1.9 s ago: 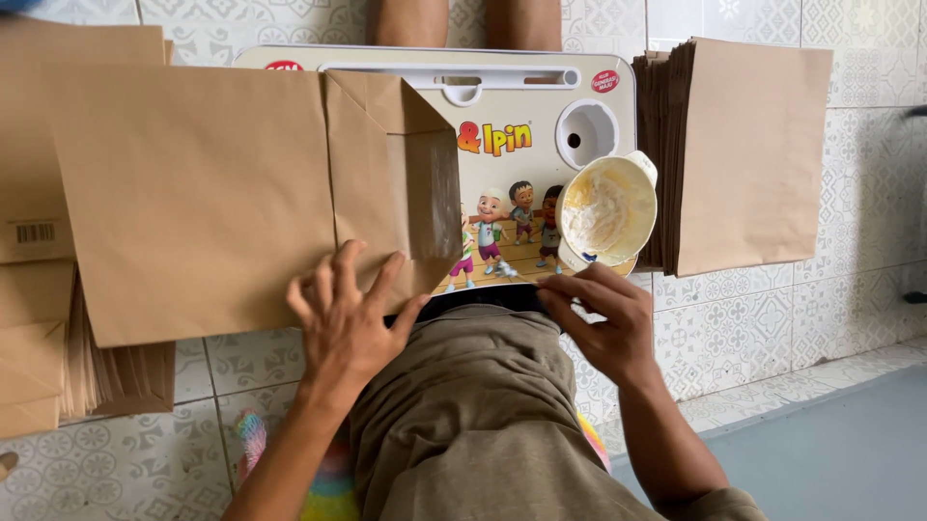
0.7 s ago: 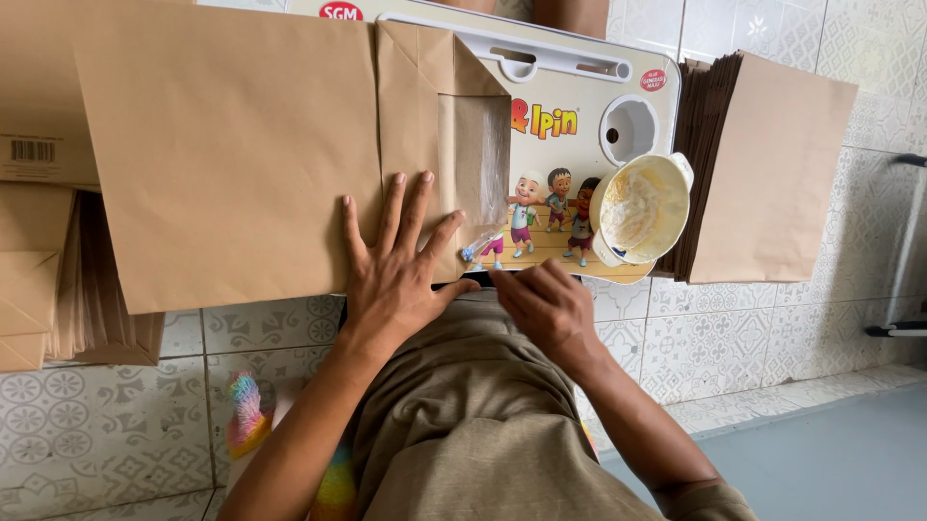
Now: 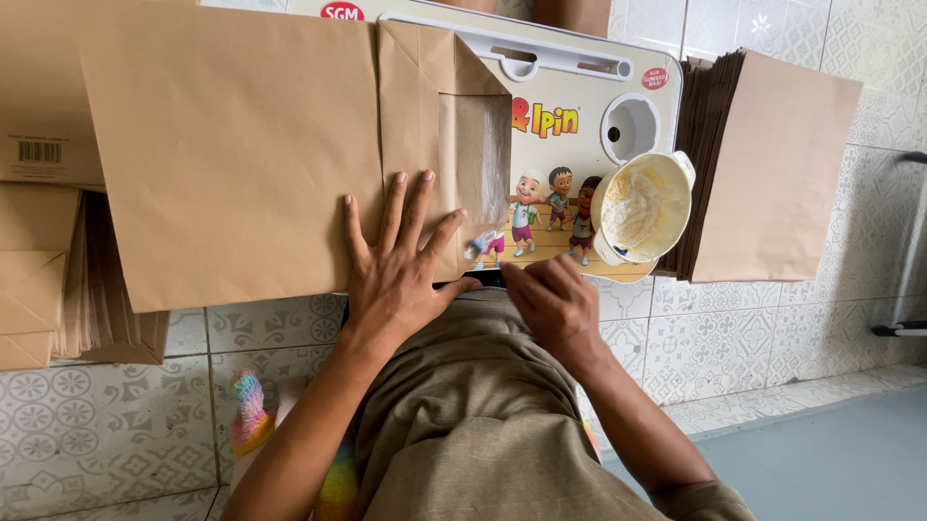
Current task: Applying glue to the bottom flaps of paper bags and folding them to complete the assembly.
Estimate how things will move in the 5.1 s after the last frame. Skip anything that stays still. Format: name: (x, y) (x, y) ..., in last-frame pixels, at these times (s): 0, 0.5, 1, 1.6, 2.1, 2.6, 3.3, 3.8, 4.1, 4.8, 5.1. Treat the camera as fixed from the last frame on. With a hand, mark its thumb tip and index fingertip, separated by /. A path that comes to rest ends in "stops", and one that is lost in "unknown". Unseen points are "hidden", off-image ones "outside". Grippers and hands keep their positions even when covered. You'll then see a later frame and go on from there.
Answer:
small blue-tipped glue brush: (507, 266) (521, 253) (524, 251) (521, 246) (505, 265) (507, 270) (499, 258) (519, 246) (529, 240) (525, 245) (517, 254)
right hand: (509, 268)/(506, 272) (530, 253)/(528, 259) (523, 255)/(521, 262) (520, 244)/(521, 249) (500, 268)/(502, 271) (506, 273)/(508, 276) (499, 260)/(498, 259) (516, 250)/(516, 252) (534, 237)/(533, 246) (527, 249)/(528, 253) (522, 258)/(521, 259)

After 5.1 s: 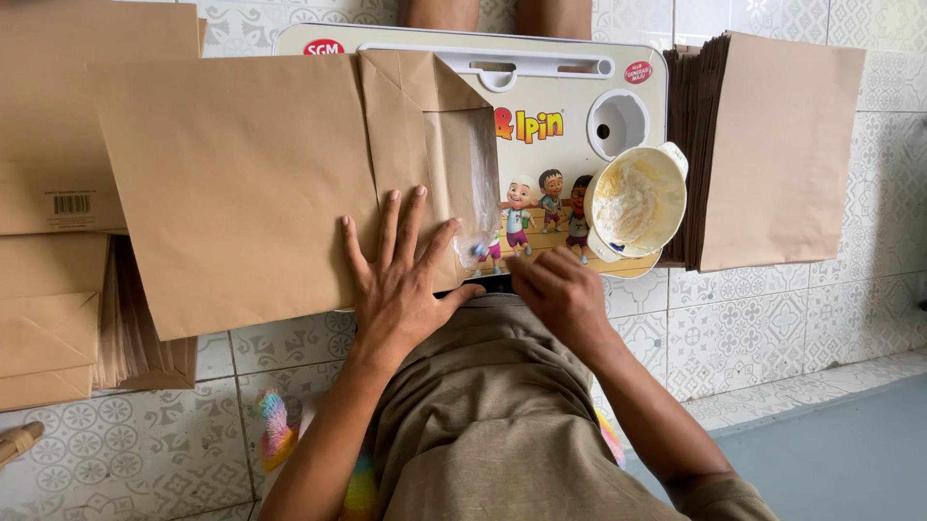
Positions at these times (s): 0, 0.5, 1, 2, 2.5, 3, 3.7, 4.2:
small blue-tipped glue brush: (510, 262) (495, 266) (492, 279) (523, 248) (514, 258) (515, 256) (490, 266) (493, 295)
right hand: (516, 265)/(514, 267) (496, 269)/(496, 271) (493, 283)/(493, 283) (524, 254)/(525, 253) (520, 263)/(519, 264) (518, 261)/(518, 265) (488, 270)/(486, 267) (494, 296)/(495, 300)

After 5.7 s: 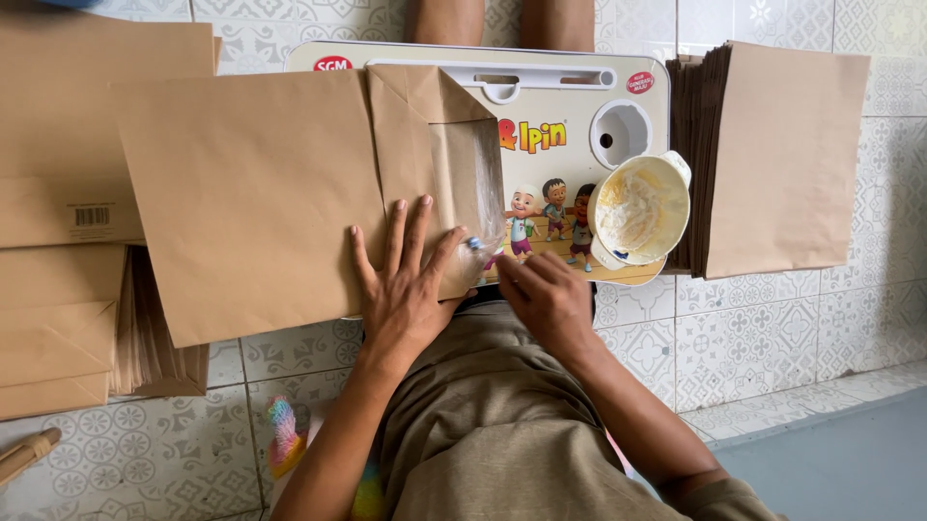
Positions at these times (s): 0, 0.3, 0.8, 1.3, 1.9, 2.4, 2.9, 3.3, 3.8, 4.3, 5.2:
small blue-tipped glue brush: (501, 259) (509, 257) (513, 280) (509, 277) (502, 285) (706, 234) (697, 197) (675, 209) (672, 242) (654, 265) (640, 255)
cream two-handled glue bowl: (640, 210) (640, 210) (640, 210) (640, 210) (640, 210) (640, 210) (638, 218) (654, 223) (659, 231) (659, 233) (650, 227)
left hand: (467, 290)/(458, 227) (465, 290)/(458, 226) (468, 290)/(458, 229) (470, 290)/(456, 232) (472, 292)/(457, 231) (484, 301)/(476, 296) (604, 268)/(595, 262) (615, 259)/(614, 284) (623, 273)/(604, 297) (621, 272)/(601, 297) (612, 264)/(600, 287)
right hand: (503, 264)/(500, 265) (513, 258)/(512, 266) (514, 282)/(512, 287) (512, 281)/(509, 284) (505, 284)/(502, 287) (706, 244)/(709, 232) (703, 200)/(706, 212) (690, 215)/(684, 223) (674, 244)/(691, 260) (654, 261)/(668, 274) (640, 252)/(646, 258)

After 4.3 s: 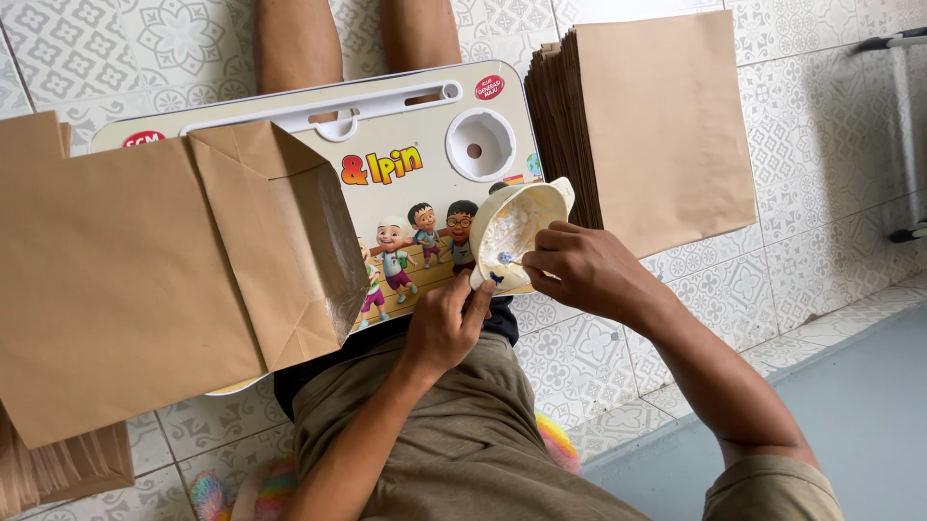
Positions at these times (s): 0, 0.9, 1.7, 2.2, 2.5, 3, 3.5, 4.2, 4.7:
brown paper bag with folded bottom flaps: (168, 279) (168, 279) (168, 279) (168, 279) (168, 279) (168, 279) (168, 279) (156, 246) (191, 236)
small blue-tipped glue brush: (533, 266) (518, 259) (541, 235) (538, 235) (538, 252) (569, 230) (572, 217) (518, 280) (386, 305)
cream two-handled glue bowl: (521, 236) (515, 231) (515, 231) (515, 230) (516, 230) (516, 226) (508, 209) stops
left hand: (492, 282)/(484, 310) (482, 276)/(483, 299) (481, 275)/(482, 301) (481, 273)/(482, 301) (482, 274)/(479, 302) (484, 269)/(483, 299) (442, 332)/(449, 344) (316, 282)/(339, 258) (318, 316)/(327, 306)
right hand: (532, 263)/(548, 273) (517, 256)/(525, 261) (541, 238)/(539, 238) (537, 240)/(535, 238) (539, 253)/(539, 252) (574, 234)/(566, 229) (576, 225)/(573, 221) (512, 285)/(508, 279) (385, 306)/(386, 304)

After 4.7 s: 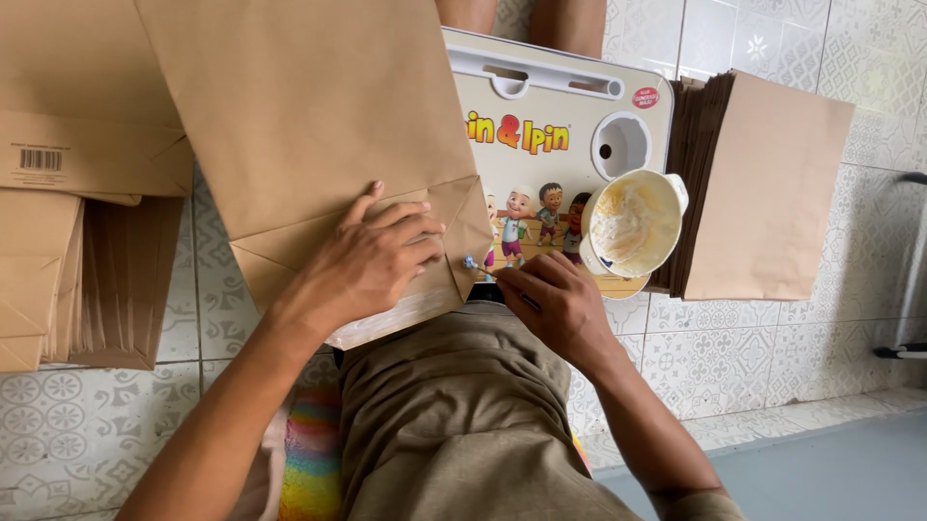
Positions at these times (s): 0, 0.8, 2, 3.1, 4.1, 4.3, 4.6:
left hand: (413, 265)/(424, 259) (419, 265)/(445, 244) (421, 265)/(449, 241) stops

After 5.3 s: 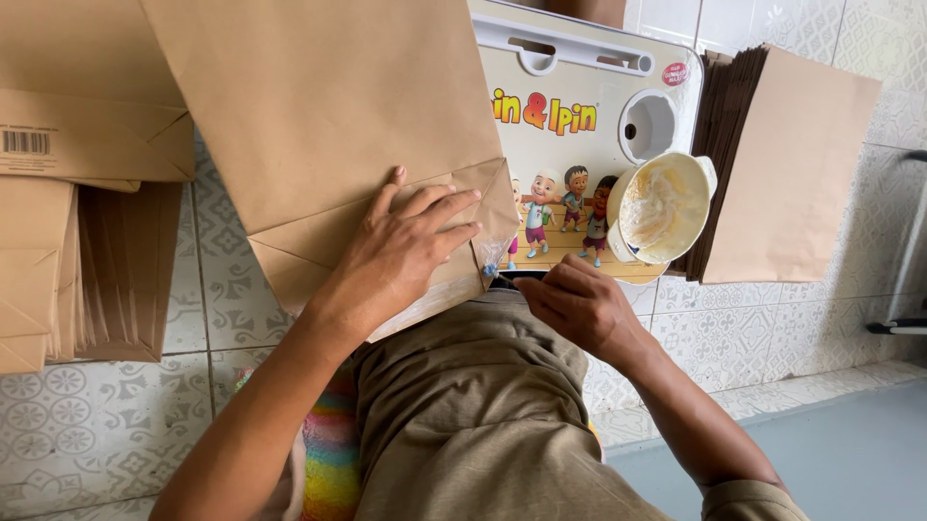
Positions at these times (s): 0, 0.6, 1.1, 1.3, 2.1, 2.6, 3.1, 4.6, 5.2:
brown paper bag with folded bottom flaps: (346, 130) (373, 107) (374, 107) (371, 109) (373, 107) (373, 108) (369, 111) (351, 103) (352, 105)
small blue-tipped glue brush: (520, 282) (512, 279) (522, 257) (521, 268) (522, 247) (514, 245) (517, 261) (521, 251) (532, 251)
left hand: (439, 253)/(469, 230) (425, 230)/(469, 217) (423, 227)/(473, 213) (425, 229)/(474, 215) (429, 229)/(474, 214) (434, 237)/(475, 216) (436, 237)/(475, 215) (444, 236)/(478, 212) (444, 235)/(479, 215)
right hand: (525, 282)/(527, 295) (516, 278)/(518, 283) (522, 255)/(525, 264) (525, 271)/(524, 273) (522, 249)/(519, 252) (518, 246)/(511, 247) (515, 262)/(519, 271) (524, 255)/(522, 256) (533, 250)/(535, 253)

